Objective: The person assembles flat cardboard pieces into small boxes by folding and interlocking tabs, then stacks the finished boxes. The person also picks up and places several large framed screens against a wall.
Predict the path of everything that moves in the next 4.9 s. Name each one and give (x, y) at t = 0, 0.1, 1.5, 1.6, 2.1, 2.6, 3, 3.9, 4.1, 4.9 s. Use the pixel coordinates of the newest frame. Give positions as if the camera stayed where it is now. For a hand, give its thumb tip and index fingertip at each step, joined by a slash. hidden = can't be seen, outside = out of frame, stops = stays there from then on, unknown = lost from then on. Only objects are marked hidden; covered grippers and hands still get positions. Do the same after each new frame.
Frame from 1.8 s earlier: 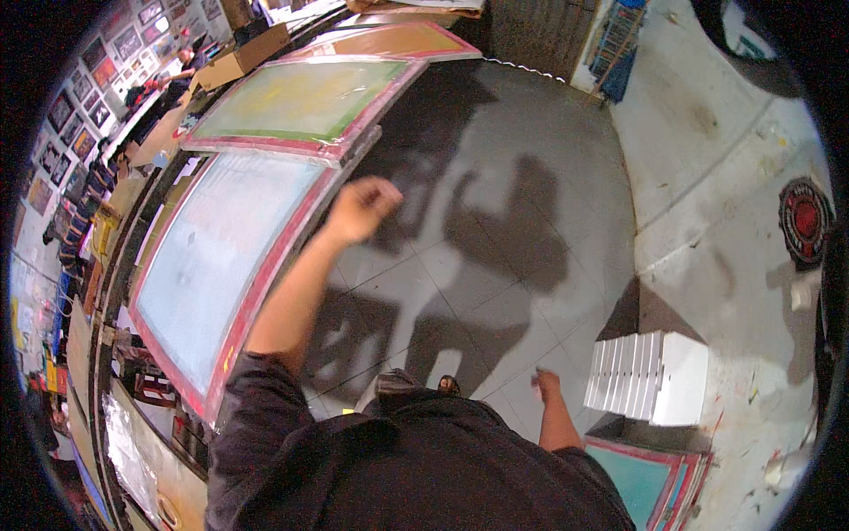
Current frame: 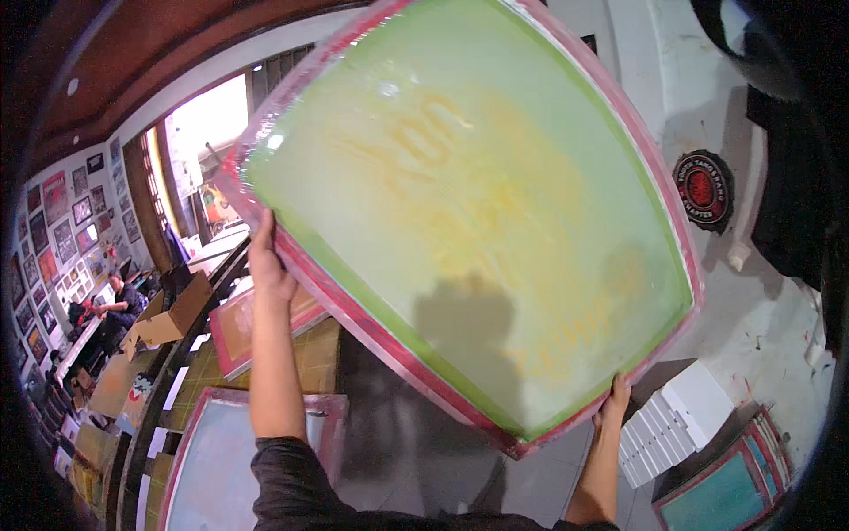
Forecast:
large green mesh printing screen with metal frame: (471, 212) (497, 213) (547, 390) (533, 393) (572, 378) (602, 330) (620, 309) (632, 290) (613, 317) (584, 392)
left hand: (260, 210)/(276, 198) (285, 204)/(300, 192) (430, 288)/(455, 279) (431, 295)/(466, 288) (453, 318)/(462, 320) (489, 315)/(486, 308) (494, 290)/(490, 278) (499, 298)/(500, 292) (497, 312)/(493, 310) (479, 360)/(478, 359)
right hand: (615, 372)/(611, 358) (633, 386)/(625, 371) (657, 445)/(637, 428) (632, 448)/(621, 440) (664, 409)/(657, 403) (701, 368)/(712, 350) (715, 365)/(728, 352) (712, 361)/(725, 344) (706, 360)/(722, 353) (689, 380)/(695, 373)

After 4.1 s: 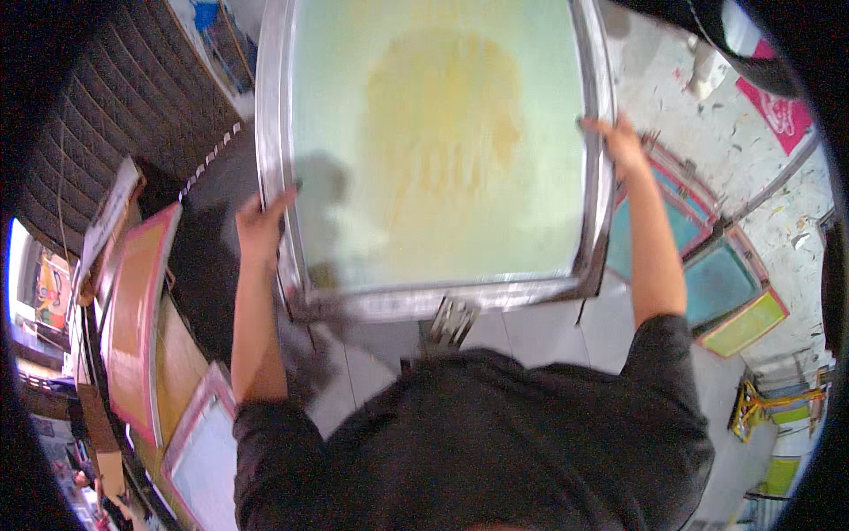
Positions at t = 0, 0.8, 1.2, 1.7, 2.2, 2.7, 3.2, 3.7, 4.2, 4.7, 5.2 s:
large green mesh printing screen with metal frame: (440, 113) (453, 208) (443, 201) (441, 199) (440, 202) (454, 145) (593, 52) (651, 67) (644, 62) (635, 63) (636, 64)
left hand: (296, 193)/(292, 191) (319, 244)/(319, 241) (319, 243)/(317, 244) (328, 253)/(320, 253) (319, 246)/(313, 240) (317, 174)/(307, 167) (299, 129)/(288, 113) (416, 80)/(407, 64) (375, 80)/(370, 70) (366, 63)/(371, 75) (349, 80)/(349, 84)
right hand: (587, 124)/(601, 112) (572, 149)/(574, 137) (563, 146)/(565, 134) (554, 154)/(556, 143) (567, 149)/(568, 142) (603, 137)/(608, 129) (632, 190)/(640, 182) (653, 211)/(655, 204) stops

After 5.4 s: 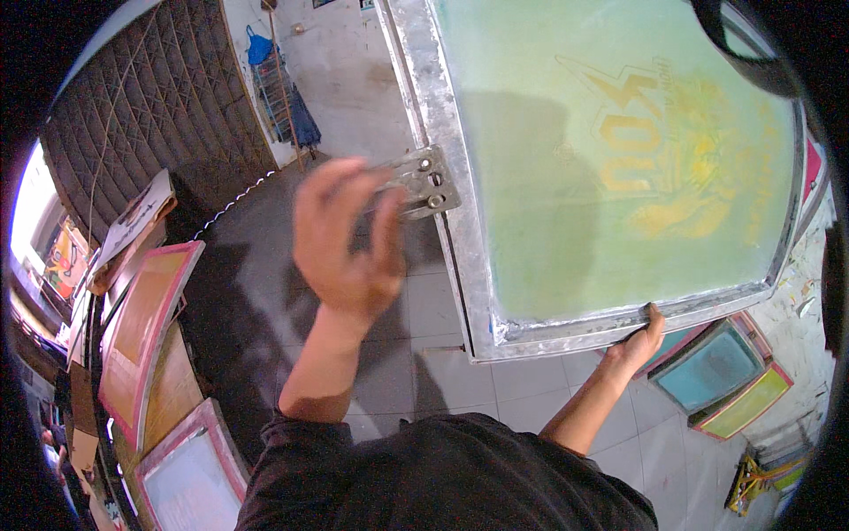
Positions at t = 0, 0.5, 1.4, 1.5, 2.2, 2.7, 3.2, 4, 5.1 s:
large green mesh printing screen with metal frame: (639, 146) (663, 151) (653, 161) (658, 163) (647, 164) (632, 153) (632, 150) (639, 159) (571, 170)
left hand: (401, 192)/(382, 171) (454, 214)/(431, 155) (437, 246)/(428, 180) (441, 247)/(429, 182) (443, 245)/(428, 181) (435, 251)/(412, 187) (435, 247)/(417, 180) (428, 251)/(425, 182) (393, 286)/(416, 226)
right hand: (654, 306)/(657, 298) (657, 308)/(657, 298) (660, 308)/(657, 297) (659, 308)/(657, 297) (658, 309)/(657, 303) (653, 307)/(651, 301) (653, 303)/(652, 294) (655, 304)/(652, 297) (628, 289)/(630, 282)

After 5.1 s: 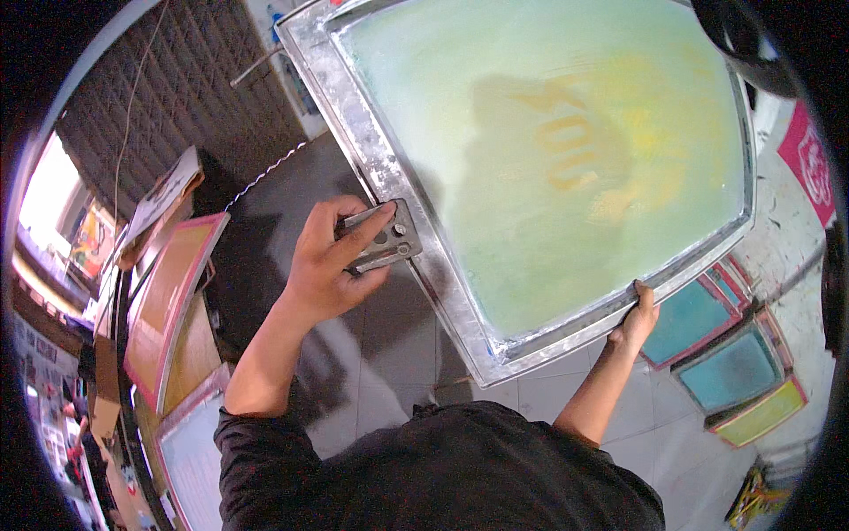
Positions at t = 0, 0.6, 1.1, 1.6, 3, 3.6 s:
large green mesh printing screen with metal frame: (570, 153) (338, 221) (228, 293) (216, 301) (191, 338) (189, 339)
left hand: (377, 267)/(391, 212) (300, 393)/(267, 349) (244, 420)/(214, 397) (235, 409)/(210, 394) stops
right hand: (638, 283)/(642, 275) (482, 205)/(487, 201) (313, 224)/(322, 220) (281, 244)/(291, 236) (220, 380)/(214, 379) (222, 376)/(213, 379)

